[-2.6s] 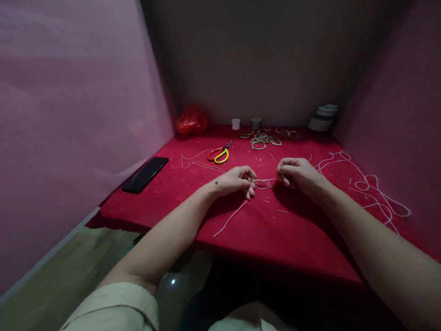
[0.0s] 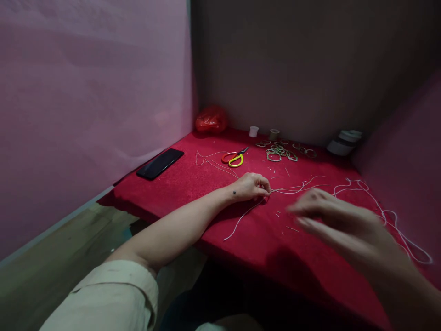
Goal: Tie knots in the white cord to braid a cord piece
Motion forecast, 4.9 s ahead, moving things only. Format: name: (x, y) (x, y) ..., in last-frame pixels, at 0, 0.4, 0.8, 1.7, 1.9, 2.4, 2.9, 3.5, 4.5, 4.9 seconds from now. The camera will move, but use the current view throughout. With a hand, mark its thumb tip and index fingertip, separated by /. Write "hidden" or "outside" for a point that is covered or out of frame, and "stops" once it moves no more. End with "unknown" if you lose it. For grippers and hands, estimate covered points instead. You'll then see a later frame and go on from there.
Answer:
white braided cord piece: (269, 192) (268, 191) (264, 193) (267, 194) (272, 205) (272, 188) (271, 188) (267, 190) stops
left hand: (268, 195)/(269, 196) (266, 191)/(267, 188) (255, 190)/(259, 192) (258, 216)/(258, 221) (289, 196)/(287, 198) (273, 170)/(270, 165) (266, 170)/(264, 167) (260, 184)/(264, 184) (263, 187)/(271, 182) (261, 186)/(264, 187)
right hand: (295, 218)/(286, 209) (266, 194)/(267, 183) (265, 193)/(267, 183) (266, 193)/(266, 185) (267, 194)/(270, 189) (272, 198)/(269, 186) (268, 195)/(267, 191) (269, 193)/(269, 181) (268, 191)/(270, 194) (269, 191)/(270, 194)

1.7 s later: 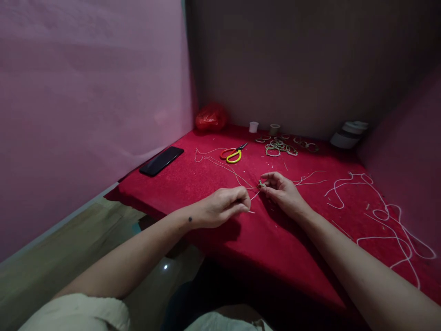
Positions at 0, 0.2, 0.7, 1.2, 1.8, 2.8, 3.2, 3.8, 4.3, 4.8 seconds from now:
white braided cord piece: (260, 187) (264, 197) (266, 181) (265, 181) (263, 183) (264, 183) (263, 183) stops
left hand: (248, 208)/(248, 213) (278, 188)/(276, 190) (267, 163)/(264, 158) (260, 164)/(259, 160) (256, 178)/(260, 178) (259, 181)/(267, 175) (257, 180)/(261, 180) (259, 180)/(259, 183) (262, 182)/(261, 185) (259, 185)/(261, 187)
right hand: (261, 187)/(262, 178) (261, 187)/(265, 182) (266, 192)/(264, 180) (262, 189)/(262, 185) (264, 186)/(264, 175) (264, 184)/(266, 187) stops

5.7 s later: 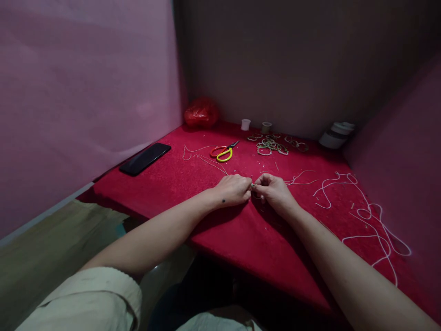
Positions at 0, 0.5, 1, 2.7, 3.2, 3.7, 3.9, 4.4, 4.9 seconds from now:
left hand: (248, 190)/(246, 191) (215, 178)/(213, 182) (197, 172)/(196, 175) (236, 184)/(237, 186) (237, 182)/(236, 183) (239, 183)/(240, 183) (241, 184)/(240, 184) (240, 183)/(240, 184) (237, 180)/(236, 183)
right hand: (251, 186)/(258, 187) (254, 176)/(257, 186) (252, 190)/(255, 187) unknown

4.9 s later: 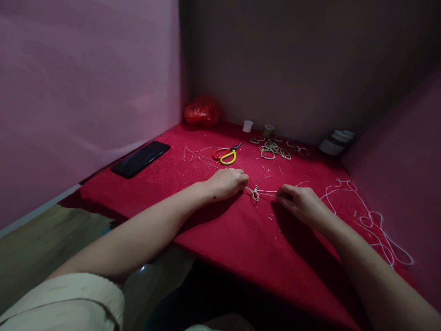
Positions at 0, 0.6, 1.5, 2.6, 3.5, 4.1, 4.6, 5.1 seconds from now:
white braided cord piece: (255, 192) (255, 195) (261, 204) (258, 191) (256, 193) (256, 193) (257, 192) (259, 190)
left hand: (244, 186)/(242, 188) (232, 204)/(231, 206) (201, 264)/(196, 259) (252, 196)/(253, 190) (244, 191)/(244, 189) (244, 196)/(245, 193) (257, 197)/(253, 200) (254, 193)/(252, 195)
right hand: (278, 197)/(278, 200) (297, 229)/(296, 231) (336, 265)/(335, 263) (266, 195)/(262, 189) (271, 198)/(269, 201) (269, 203)/(268, 199) (261, 197)/(258, 197) (264, 194)/(260, 197)

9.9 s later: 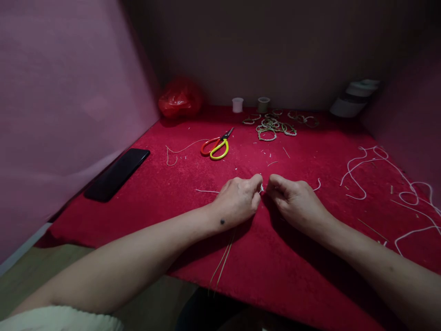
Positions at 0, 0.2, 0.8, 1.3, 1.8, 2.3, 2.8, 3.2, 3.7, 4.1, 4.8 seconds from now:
white braided cord piece: (262, 188) (262, 188) (262, 189) (263, 190) (264, 191) (261, 187) (262, 188) (261, 188) (262, 189) (263, 192) (272, 195)
left hand: (255, 193)/(260, 194) (255, 194)/(260, 196) (255, 195)/(260, 195) (255, 195)/(258, 197) (255, 196)/(260, 196) (254, 190)/(257, 194) (254, 191)/(257, 191) (244, 192)/(248, 193) (161, 140)/(165, 143) (246, 190)/(250, 189) (267, 201)/(264, 198)
right hand: (272, 192)/(272, 197) (271, 192)/(271, 197) (272, 194)/(269, 198) (271, 192)/(271, 198) (271, 192)/(267, 194) (274, 191)/(270, 194) (272, 192)/(271, 196) (271, 193)/(269, 197) (273, 193)/(266, 197) (279, 193)/(269, 193) (280, 183)/(281, 187)

